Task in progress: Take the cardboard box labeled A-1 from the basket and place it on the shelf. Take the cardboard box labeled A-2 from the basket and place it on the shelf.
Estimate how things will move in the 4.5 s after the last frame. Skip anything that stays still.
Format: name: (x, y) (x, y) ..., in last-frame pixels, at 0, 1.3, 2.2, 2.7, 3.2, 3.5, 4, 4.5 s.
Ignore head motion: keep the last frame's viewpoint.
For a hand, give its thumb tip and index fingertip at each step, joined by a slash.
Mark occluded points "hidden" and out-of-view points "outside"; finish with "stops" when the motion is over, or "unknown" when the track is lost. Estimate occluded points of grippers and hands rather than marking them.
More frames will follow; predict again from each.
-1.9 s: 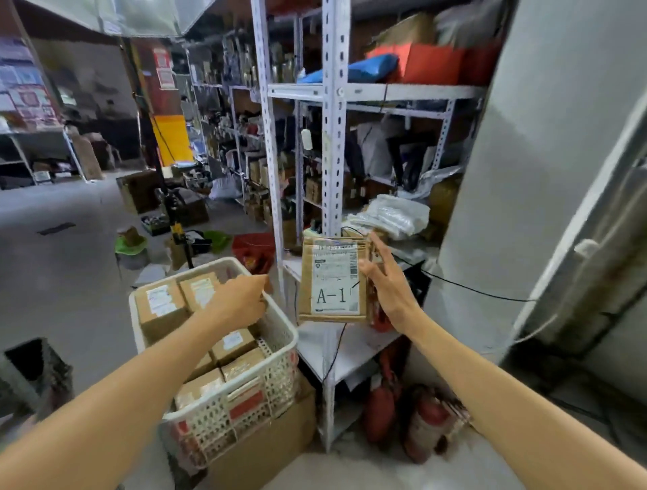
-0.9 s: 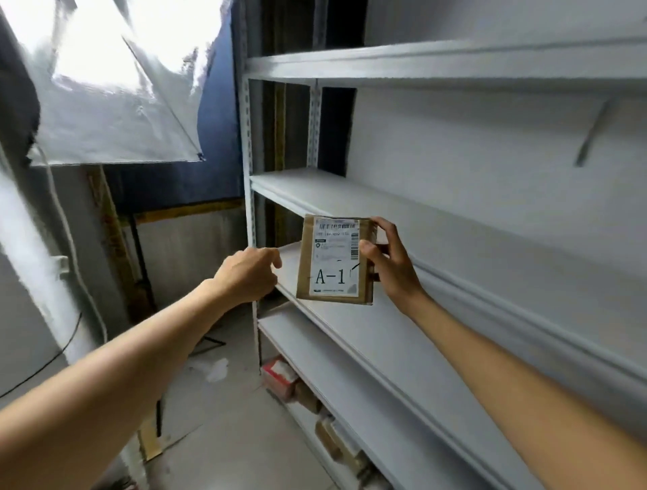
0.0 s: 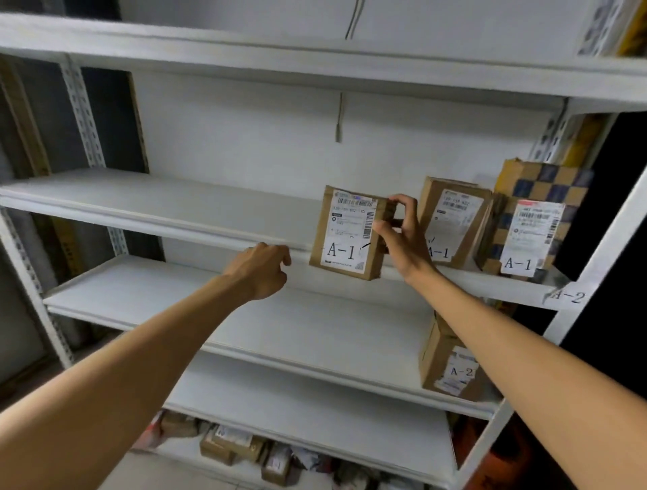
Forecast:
small cardboard box labeled A-1: (351, 232) (387, 203) hidden hidden hidden hidden hidden hidden
left hand: (278, 268)/(290, 257) (282, 231)/(288, 221) unknown
right hand: (371, 219)/(385, 203) (315, 215)/(314, 191) unknown

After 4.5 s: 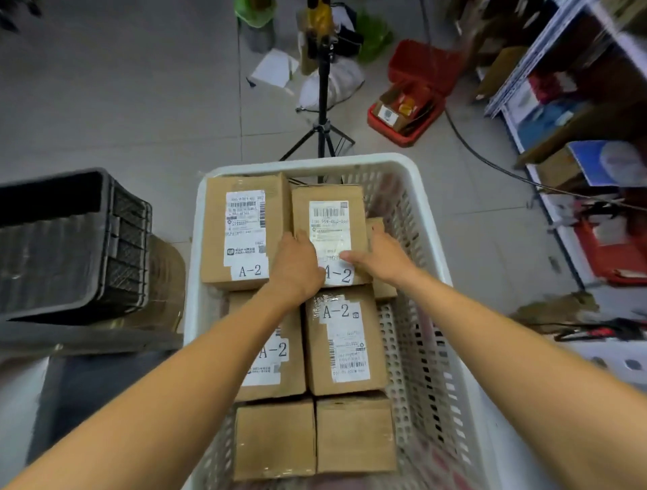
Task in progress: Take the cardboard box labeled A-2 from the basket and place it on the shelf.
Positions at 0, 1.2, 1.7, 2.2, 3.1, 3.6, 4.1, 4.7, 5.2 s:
cardboard box labeled A-2 with 0233 sticker: (330, 234) (365, 185) (306, 67) hidden hidden hidden hidden hidden hidden
left hand: (321, 266)/(300, 234) (361, 264)/(305, 136) unknown
right hand: (328, 254)/(354, 232) (369, 243)/(398, 164) unknown

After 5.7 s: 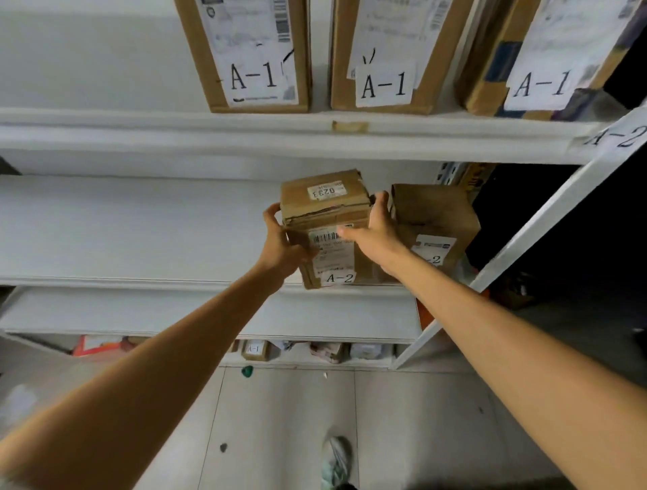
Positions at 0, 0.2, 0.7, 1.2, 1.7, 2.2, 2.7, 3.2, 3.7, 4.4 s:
cardboard box labeled A-2 with 0233 sticker: (329, 229) (334, 237) (340, 234) (338, 244) stops
left hand: (307, 259)/(290, 214) (318, 260)/(305, 212) (321, 265)/(303, 207) (221, 279)/(213, 243) outside unknown
right hand: (337, 229)/(379, 192) (338, 235)/(368, 215) (353, 246)/(382, 206) (295, 241)/(299, 207) outside unknown

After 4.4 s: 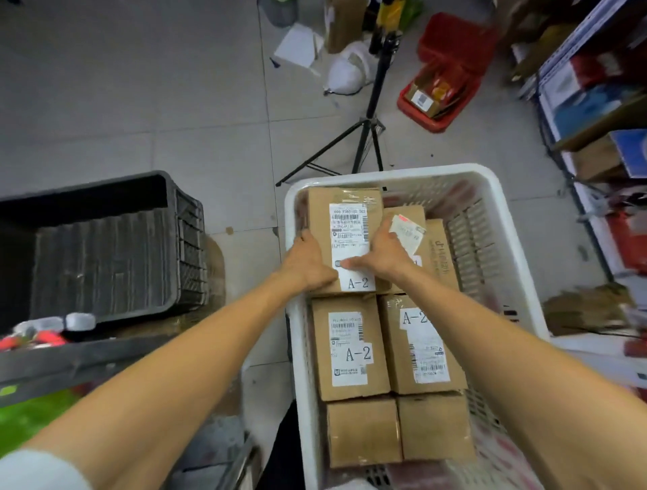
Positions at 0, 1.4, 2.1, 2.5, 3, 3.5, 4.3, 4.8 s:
cardboard box with A-2 at label bottom: (347, 240) outside hidden hidden hidden hidden hidden hidden
left hand: (333, 274)/(307, 238) outside unknown
right hand: (339, 264)/(386, 217) outside unknown

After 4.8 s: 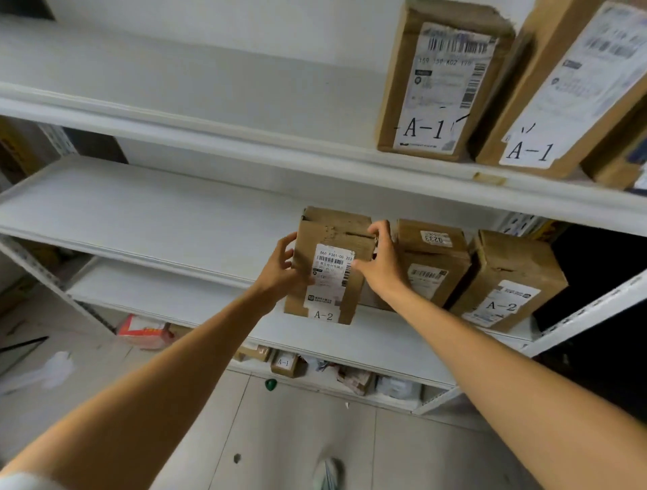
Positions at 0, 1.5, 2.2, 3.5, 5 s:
cardboard box with A-2 at label bottom: (330, 267) (360, 235) stops
left hand: (314, 283)/(302, 240) (225, 305)/(218, 272) unknown
right hand: (353, 266)/(366, 235) (261, 282)/(265, 257) unknown

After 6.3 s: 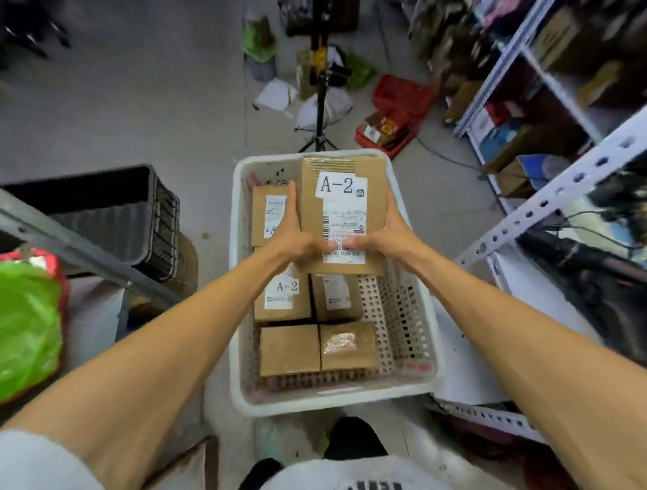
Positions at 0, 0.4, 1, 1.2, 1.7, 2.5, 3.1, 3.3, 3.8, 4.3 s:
cardboard box with A-2 at label top: (343, 215) (331, 258) outside outside hidden hidden hidden hidden hidden hidden
left hand: (344, 253)/(291, 186) (316, 301)/(275, 196) outside/(416, 408) outside unknown
right hand: (337, 248)/(377, 188) (320, 299)/(389, 221) outside outside unknown

